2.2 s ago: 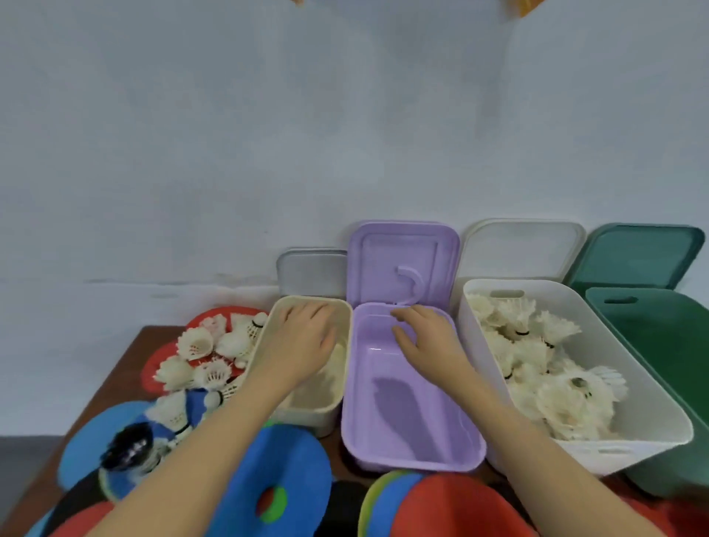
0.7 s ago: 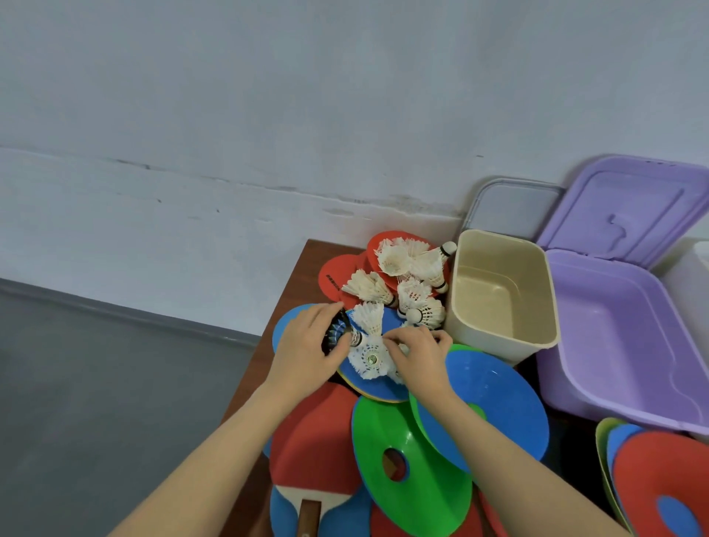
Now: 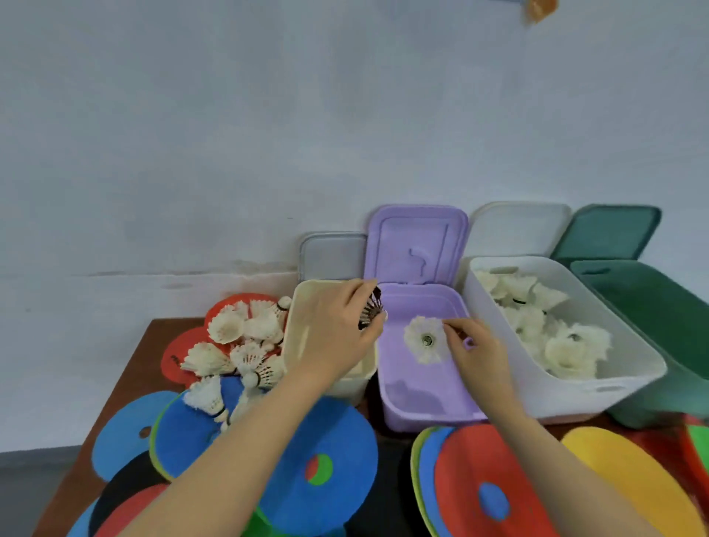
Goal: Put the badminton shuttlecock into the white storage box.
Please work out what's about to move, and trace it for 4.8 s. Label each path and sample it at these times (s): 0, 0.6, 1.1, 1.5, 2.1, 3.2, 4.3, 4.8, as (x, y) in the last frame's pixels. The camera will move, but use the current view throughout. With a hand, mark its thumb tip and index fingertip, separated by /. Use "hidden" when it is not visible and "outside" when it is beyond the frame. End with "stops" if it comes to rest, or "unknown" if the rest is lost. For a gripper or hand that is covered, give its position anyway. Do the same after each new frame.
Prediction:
black shuttlecock: (371, 307) (537, 284) (520, 305) (504, 300) stops
white shuttlecock: (425, 339) (588, 290) (552, 311) hidden hidden hidden hidden hidden
white shuttlecock: (226, 326) (226, 326) (226, 326) (226, 326) hidden (221, 324) (433, 281) (532, 286)
white shuttlecock: (247, 355) (247, 355) (247, 355) (247, 355) hidden (240, 352) (474, 301) (579, 286)
left hand: (381, 310)/(373, 284) (541, 290)/(541, 266) (527, 307)/(521, 284) (479, 290)/(470, 269) (274, 325)/(274, 304) (222, 330)/(212, 300) (447, 290)/(430, 265) (544, 294)/(530, 258)
right hand: (448, 330)/(442, 328) (602, 281)/(597, 275) (564, 301)/(548, 296) (528, 289)/(518, 280) (321, 315)/(320, 312) (244, 356)/(242, 358) (485, 297)/(476, 290) (587, 283)/(582, 275)

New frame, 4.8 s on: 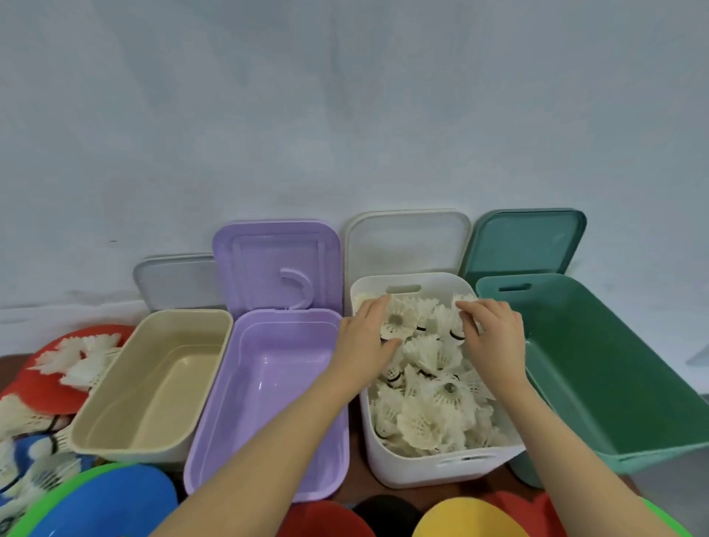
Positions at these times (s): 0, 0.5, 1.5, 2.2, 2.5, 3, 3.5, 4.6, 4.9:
white shuttlecock: (397, 321) (402, 348) hidden hidden hidden hidden hidden hidden hidden
white shuttlecock: (458, 319) (474, 343) hidden hidden hidden hidden hidden hidden hidden
white shuttlecock: outside outside outside outside (2, 463) outside outside (364, 325) (395, 308)
white shuttlecock: (86, 372) (86, 372) (86, 372) (86, 372) (86, 372) (89, 394) (68, 404) (402, 323) (429, 305)
left hand: (402, 333)/(390, 287) (406, 354)/(392, 321) (259, 362)/(261, 332) (5, 428)/(20, 400) outside/(5, 426) outside outside (359, 313)/(361, 311) (392, 304)/(391, 307)
right hand: (464, 315)/(459, 306) (473, 334)/(468, 325) (324, 354)/(325, 334) (70, 400)/(83, 373) (61, 392)/(64, 355) (75, 384)/(72, 372) (51, 390)/(50, 390) (418, 306)/(412, 301) (444, 286)/(438, 283)

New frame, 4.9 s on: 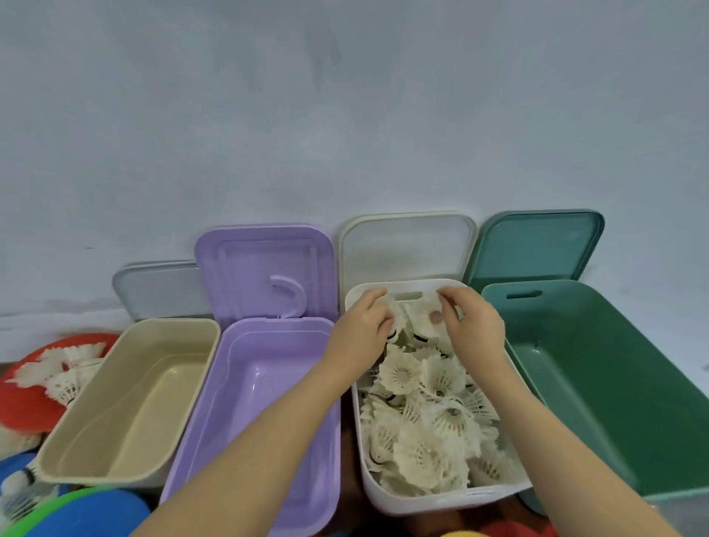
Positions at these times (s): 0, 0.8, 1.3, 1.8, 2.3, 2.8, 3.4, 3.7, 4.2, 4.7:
white shuttlecock: outside outside outside outside (23, 434) (27, 431) (6, 383) (155, 354) (384, 384) hidden
white shuttlecock: (48, 457) (48, 457) (48, 457) (48, 457) (38, 469) (24, 446) (51, 409) (218, 373) (431, 355) hidden
left hand: (388, 317)/(387, 320) (372, 329)/(372, 306) (203, 371)/(216, 350) (1, 412)/(21, 380) outside outside outside (102, 378)/(119, 366) (377, 369)/(381, 366) (428, 426)/(431, 377)
right hand: (446, 298)/(439, 294) (422, 329)/(413, 313) (272, 363)/(273, 337) (65, 397)/(82, 371) (3, 482)/outside outside (16, 445)/(32, 411) (201, 411)/(204, 377) (429, 381)/(433, 357) (488, 395)/(486, 373)

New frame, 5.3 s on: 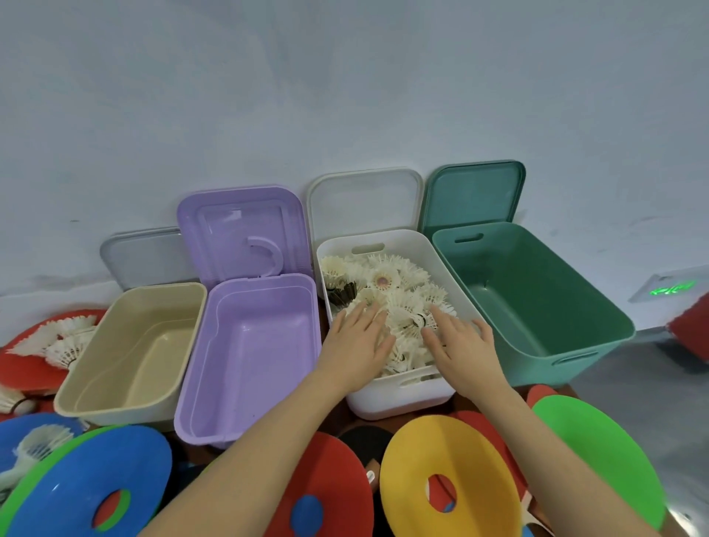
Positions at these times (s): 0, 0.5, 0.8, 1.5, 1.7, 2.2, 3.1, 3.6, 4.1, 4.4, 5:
white shuttlecock: (2, 496) (2, 496) (2, 496) outside outside outside (202, 349) (348, 281) (359, 266) hidden hidden
white shuttlecock: (44, 443) (44, 443) (44, 443) (43, 450) (46, 465) (32, 457) (255, 330) (392, 252) stops
left hand: (391, 331)/(385, 302) (237, 353)/(239, 337) (72, 404)/(99, 381) outside outside outside (178, 330)/(190, 329) (339, 254)/(344, 253) (357, 260)/(355, 256) (351, 267)/(345, 251) (246, 294)/(245, 291)
right hand: (426, 323)/(430, 302) (306, 336)/(309, 318) (144, 379)/(160, 362) outside/(20, 437) (16, 463)/(27, 437) (7, 467)/(0, 457) (255, 332)/(245, 326) (405, 244)/(399, 240) (404, 253)/(400, 244) (394, 254)/(386, 245) (304, 278)/(297, 266)

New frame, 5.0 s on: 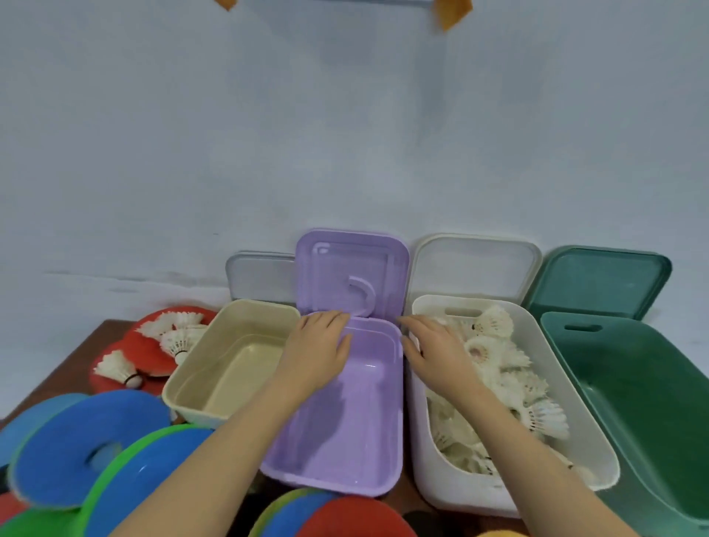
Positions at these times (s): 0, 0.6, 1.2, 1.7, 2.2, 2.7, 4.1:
white shuttlecock: (156, 327) (157, 326) (157, 325) (150, 308) (152, 290) (321, 322) hidden
white shuttlecock: (186, 320) (185, 321) (185, 322) (178, 305) (192, 297) (357, 332) hidden
left hand: (346, 339)/(342, 333) (146, 335)/(157, 321) (141, 327)/(149, 314) (127, 310)/(131, 307) (117, 293)/(130, 294) (301, 327)/(304, 326) (473, 370)/(471, 348)
right hand: (403, 335)/(396, 320) (207, 333)/(208, 321) (175, 313)/(180, 301) (175, 301)/(169, 300) (184, 299)/(182, 297) (366, 340)/(362, 336) (513, 367)/(500, 345)

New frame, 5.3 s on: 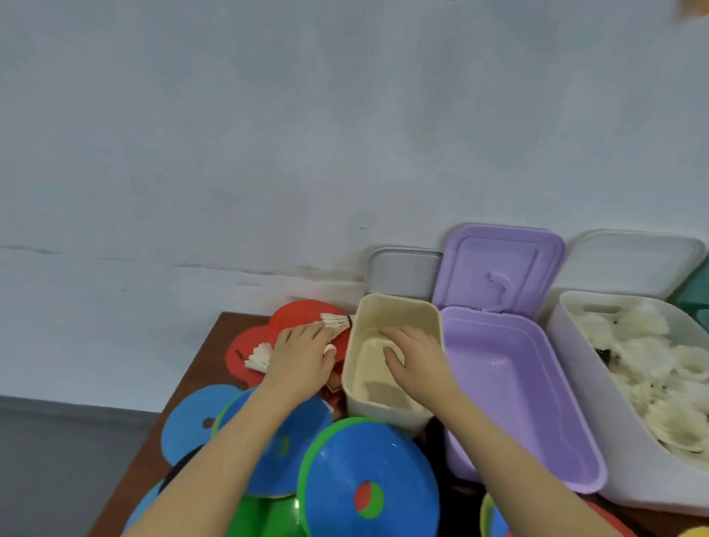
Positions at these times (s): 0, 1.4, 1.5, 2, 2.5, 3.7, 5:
white shuttlecock: (259, 358) (243, 335) (250, 325) (426, 331) outside hidden hidden
white shuttlecock: hidden (298, 318) (309, 316) (475, 324) outside hidden hidden
left hand: (331, 350)/(332, 337) (244, 342)/(251, 329) (250, 332)/(257, 318) (428, 329)/(429, 312) (708, 374)/outside (692, 416)/(681, 380) (411, 353)/(396, 336)
right hand: (388, 348)/(379, 332) (309, 335)/(301, 322) (321, 335)/(311, 317) (491, 351)/(481, 326) outside outside (466, 358)/(461, 347)

